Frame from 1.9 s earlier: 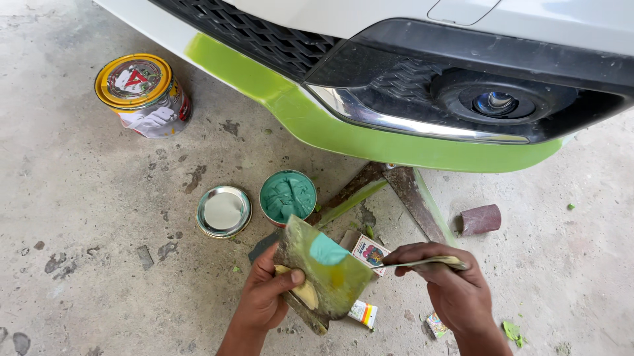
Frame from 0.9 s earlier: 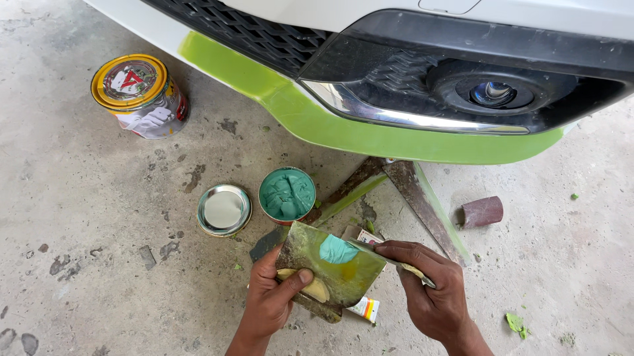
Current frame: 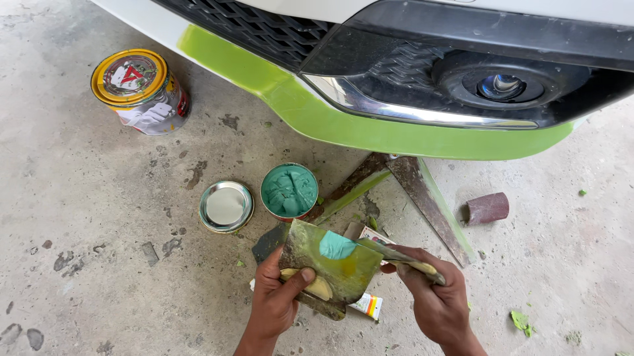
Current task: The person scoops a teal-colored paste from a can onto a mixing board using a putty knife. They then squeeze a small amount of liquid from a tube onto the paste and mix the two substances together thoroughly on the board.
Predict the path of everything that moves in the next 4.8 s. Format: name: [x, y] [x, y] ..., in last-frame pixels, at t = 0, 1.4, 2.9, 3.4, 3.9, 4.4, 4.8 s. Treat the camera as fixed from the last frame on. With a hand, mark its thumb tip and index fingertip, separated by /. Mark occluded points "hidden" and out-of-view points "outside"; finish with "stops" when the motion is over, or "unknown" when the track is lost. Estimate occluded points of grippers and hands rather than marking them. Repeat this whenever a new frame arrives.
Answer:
wide metal mixing blade with teal paste: [329, 265] [319, 263] [369, 273] [380, 281] [358, 274] [326, 307] [323, 269]
putty knife with yellowish handle: [401, 260] [394, 257] [456, 277] [433, 256] [409, 297] [374, 237] [360, 285]
left hand: [310, 269]/[309, 243] [302, 269]/[302, 244] [349, 277]/[360, 253] [357, 286]/[364, 256] [335, 276]/[343, 259] [338, 299]/[336, 303] [319, 276]/[324, 268]
right hand: [398, 264]/[384, 253] [407, 263]/[386, 256] [447, 262]/[414, 240] [424, 242]/[406, 226] [395, 267]/[386, 249] [377, 237]/[378, 215] [372, 279]/[380, 250]

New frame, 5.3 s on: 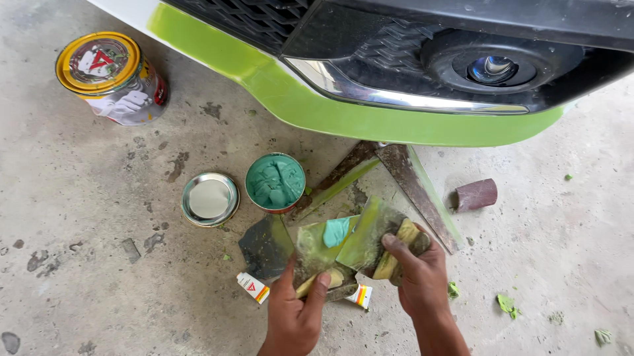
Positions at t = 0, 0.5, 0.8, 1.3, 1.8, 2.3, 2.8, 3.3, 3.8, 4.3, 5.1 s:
wide metal mixing blade with teal paste: [325, 252] [347, 258] [324, 247] [339, 271] [323, 267] [306, 256] [327, 260] [275, 262] [252, 249] [236, 246] [286, 249]
putty knife with yellowish handle: [381, 242] [396, 246] [381, 247] [392, 225] [388, 246] [399, 237] [389, 217] [237, 238] [208, 230] [191, 233] [257, 235]
small white hardener tube with red triangle logo: [253, 288] [253, 288] [253, 288] [253, 288] [253, 288] [253, 288] [253, 288] hidden hidden hidden [320, 243]
left hand: [326, 276]/[320, 248] [344, 277]/[343, 242] [332, 263]/[331, 233] [322, 282]/[327, 255] [307, 277]/[309, 251] [291, 270]/[292, 241] [312, 277]/[315, 258] [268, 281]/[259, 249] [249, 265]/[236, 235] [238, 260]/[223, 233] [286, 267]/[288, 249]
right hand: [385, 239]/[389, 241] [395, 250]/[396, 257] [389, 264]/[378, 262] [407, 227]/[389, 232] [392, 243]/[376, 243] [408, 237]/[399, 235] [408, 215]/[402, 221] [290, 255]/[290, 242] [271, 287]/[261, 277] [267, 298]/[269, 310] [330, 251]/[326, 244]

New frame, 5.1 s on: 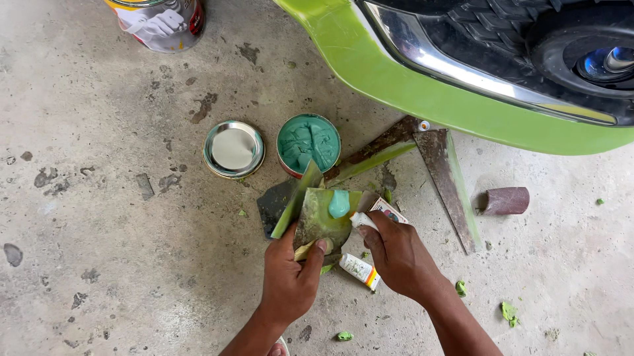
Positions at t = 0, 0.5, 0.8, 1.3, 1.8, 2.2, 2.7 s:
wide metal mixing blade with teal paste: [326, 221] [332, 222] [335, 221] [339, 220] [234, 187] [180, 195] [175, 198]
putty knife with yellowish handle: [297, 200] [308, 202] [312, 203] [322, 204] [189, 169] [131, 179] [120, 180]
small white hardener tube with red triangle logo: [364, 222] [366, 219] [366, 217] [363, 215] [313, 272] [296, 280] [296, 280]
round can lid, yellow top and silver underside: [234, 149] [234, 149] [234, 149] [234, 149] [234, 149] [234, 149] [221, 146]
left hand: [325, 240]/[327, 221] [331, 240]/[326, 211] [332, 242]/[323, 205] [333, 239]/[333, 200] [240, 210]/[222, 183] [179, 220]/[157, 192] [171, 220]/[151, 193]
right hand: [365, 231]/[359, 223] [368, 226]/[373, 234] [367, 225]/[373, 231] [366, 226]/[368, 217] [314, 277]/[309, 276] [251, 193]/[261, 191] [238, 124]/[240, 116]

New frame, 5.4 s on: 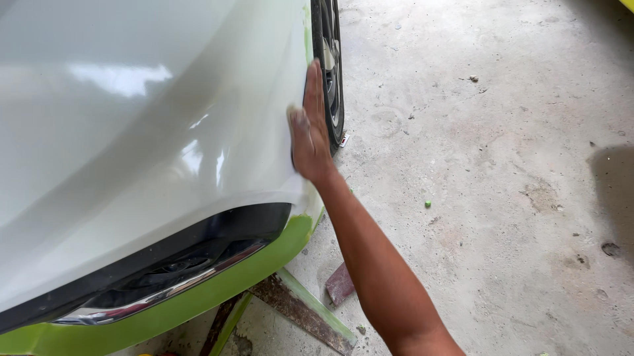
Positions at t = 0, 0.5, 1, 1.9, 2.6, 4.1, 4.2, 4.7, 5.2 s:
right hand: [300, 110]/[313, 66] [308, 266]/[305, 232] unknown

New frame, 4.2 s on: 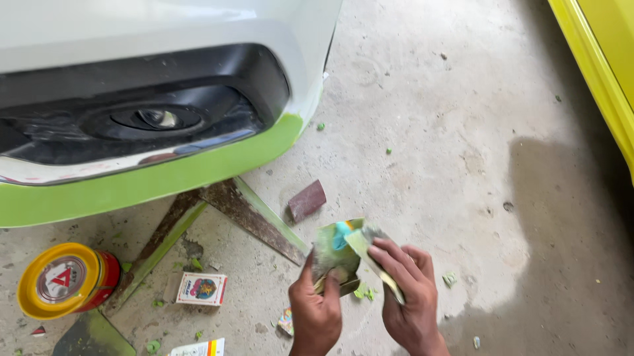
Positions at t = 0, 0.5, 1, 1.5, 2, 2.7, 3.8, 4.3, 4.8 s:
wide metal mixing blade with teal paste: [335, 252] [335, 246] [331, 251] [358, 280] [340, 258] [340, 273] [326, 249] [336, 269] [343, 275]
putty knife with yellowish handle: [372, 259] [362, 252] [360, 264] [401, 241] [385, 248] [391, 258] [352, 267] [401, 268] [417, 244]
left hand: [335, 271]/[324, 243] [336, 271]/[323, 243] [332, 271]/[325, 242] [349, 292]/[350, 266] [340, 281]/[328, 244] [343, 287]/[344, 259] [331, 276]/[327, 245] [335, 284]/[335, 259] [332, 292]/[332, 263]
right hand: [377, 272]/[367, 250] [377, 265]/[362, 246] [376, 273]/[359, 253] [414, 243]/[396, 245] [388, 247]/[387, 249] [401, 262]/[389, 270] [370, 279]/[355, 255] [416, 269]/[404, 268] [422, 253]/[415, 237]

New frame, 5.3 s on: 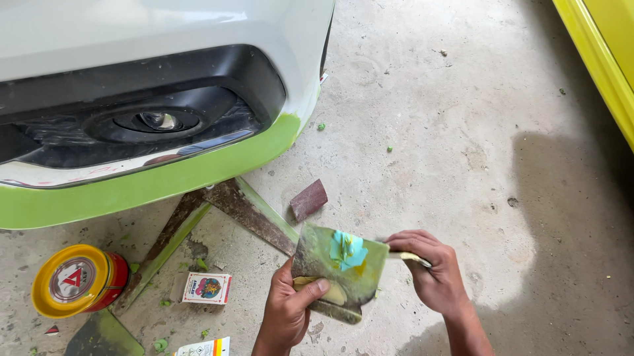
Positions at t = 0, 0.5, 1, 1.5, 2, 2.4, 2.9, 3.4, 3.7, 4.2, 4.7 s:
wide metal mixing blade with teal paste: [338, 269] [311, 239] [309, 243] [338, 271] [342, 273] [334, 267] [331, 266] [367, 286] [357, 278] [360, 280] [367, 287]
putty knife with yellowish handle: [401, 256] [368, 285] [378, 270] [416, 246] [416, 255] [401, 269] [407, 260] [425, 281] [424, 276] [399, 274] [385, 250]
left hand: [326, 282]/[325, 255] [314, 261]/[303, 241] [310, 260]/[296, 246] [327, 284]/[325, 254] [329, 285]/[330, 257] [321, 281]/[320, 254] [318, 280]/[317, 251] [349, 295]/[362, 281] [342, 288]/[353, 269] [347, 289]/[356, 269] [349, 297]/[357, 272]
right hand: [403, 250]/[388, 244] [371, 282]/[373, 282] [383, 275]/[382, 272] [424, 255]/[422, 242] [412, 254]/[401, 247] [408, 267]/[382, 256] [408, 263]/[400, 249] [407, 264]/[389, 254] [406, 267]/[383, 254] [384, 261]/[369, 249] [390, 245]/[387, 226]

